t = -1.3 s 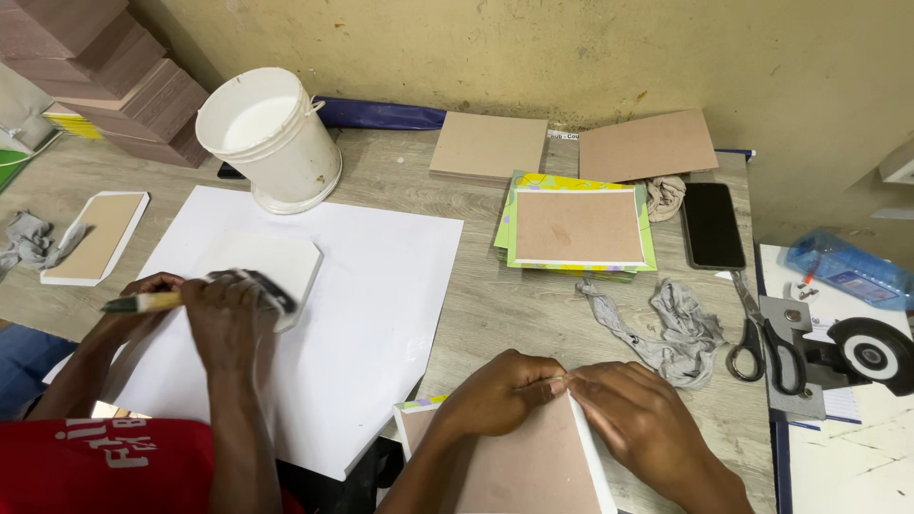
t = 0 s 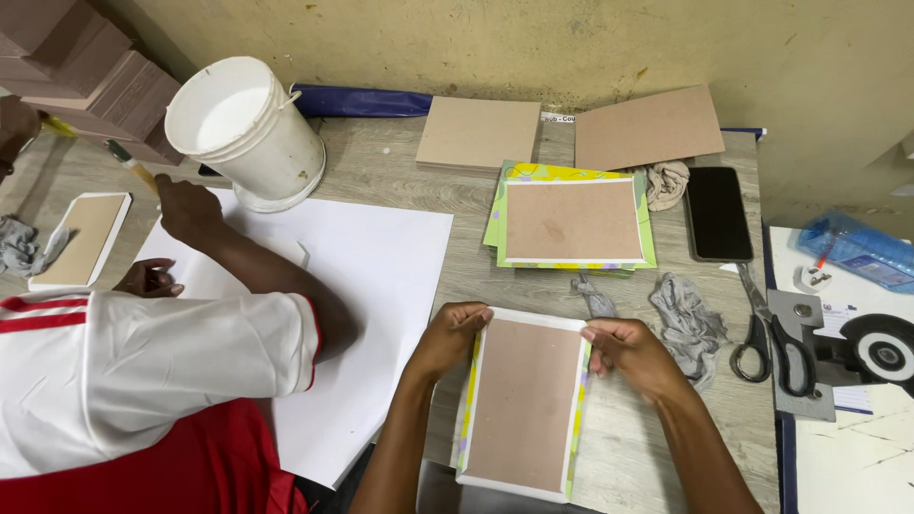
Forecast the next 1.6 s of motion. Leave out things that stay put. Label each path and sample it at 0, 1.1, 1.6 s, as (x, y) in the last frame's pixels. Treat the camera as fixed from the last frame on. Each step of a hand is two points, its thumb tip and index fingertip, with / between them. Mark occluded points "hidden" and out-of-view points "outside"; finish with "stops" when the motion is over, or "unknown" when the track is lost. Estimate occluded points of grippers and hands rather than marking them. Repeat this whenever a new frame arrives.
cardboard book cover with white and yellow-green edges: (523, 404) (525, 389) (543, 399)
left hand: (485, 314)/(494, 328) (489, 320)/(492, 315) (529, 343)/(508, 301)
right hand: (591, 333)/(576, 335) (574, 311)/(564, 309) (555, 342)/(567, 312)

